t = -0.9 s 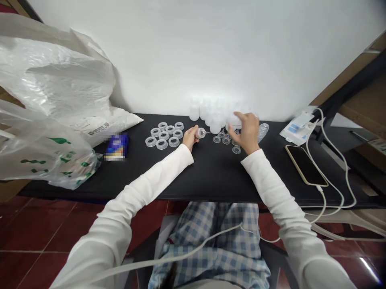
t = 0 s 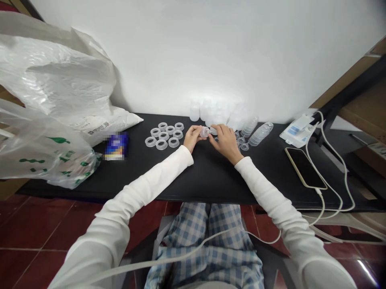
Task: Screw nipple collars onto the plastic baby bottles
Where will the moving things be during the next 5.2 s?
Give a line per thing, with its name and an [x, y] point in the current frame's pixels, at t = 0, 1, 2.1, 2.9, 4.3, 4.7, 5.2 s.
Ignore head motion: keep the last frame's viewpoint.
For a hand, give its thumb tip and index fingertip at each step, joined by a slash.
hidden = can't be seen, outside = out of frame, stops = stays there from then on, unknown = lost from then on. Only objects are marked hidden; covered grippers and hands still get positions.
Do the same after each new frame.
translucent plastic collar ring: [204, 132] [197, 138] hidden [181, 137] [202, 137] [202, 134] [207, 136]
clear silicone nipple: [212, 132] [213, 140] hidden hidden hidden [208, 137] [211, 136]
left hand: [203, 124]/[200, 130] [201, 127]/[197, 136] [186, 133]/[189, 132] [198, 141]/[200, 138] [204, 141]/[203, 136] [198, 128]/[198, 132] [210, 135]/[207, 134]
right hand: [211, 133]/[212, 128] [212, 142]/[210, 139] [206, 147]/[204, 152] [208, 148]/[205, 151] [216, 136]/[213, 135] [208, 136]/[208, 135] [210, 135]/[212, 134]

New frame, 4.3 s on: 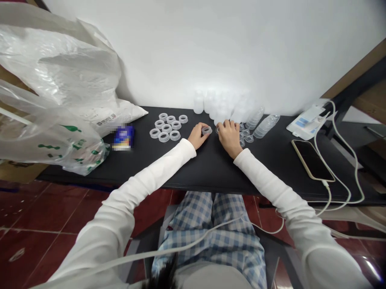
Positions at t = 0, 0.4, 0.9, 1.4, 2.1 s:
left hand: [208, 133]/[207, 128] [202, 121]/[202, 125] [214, 127]/[211, 126] stops
right hand: [220, 128]/[217, 127] [212, 128]/[212, 126] [214, 127]/[216, 126] [214, 126]/[214, 124] [211, 128]/[211, 127]

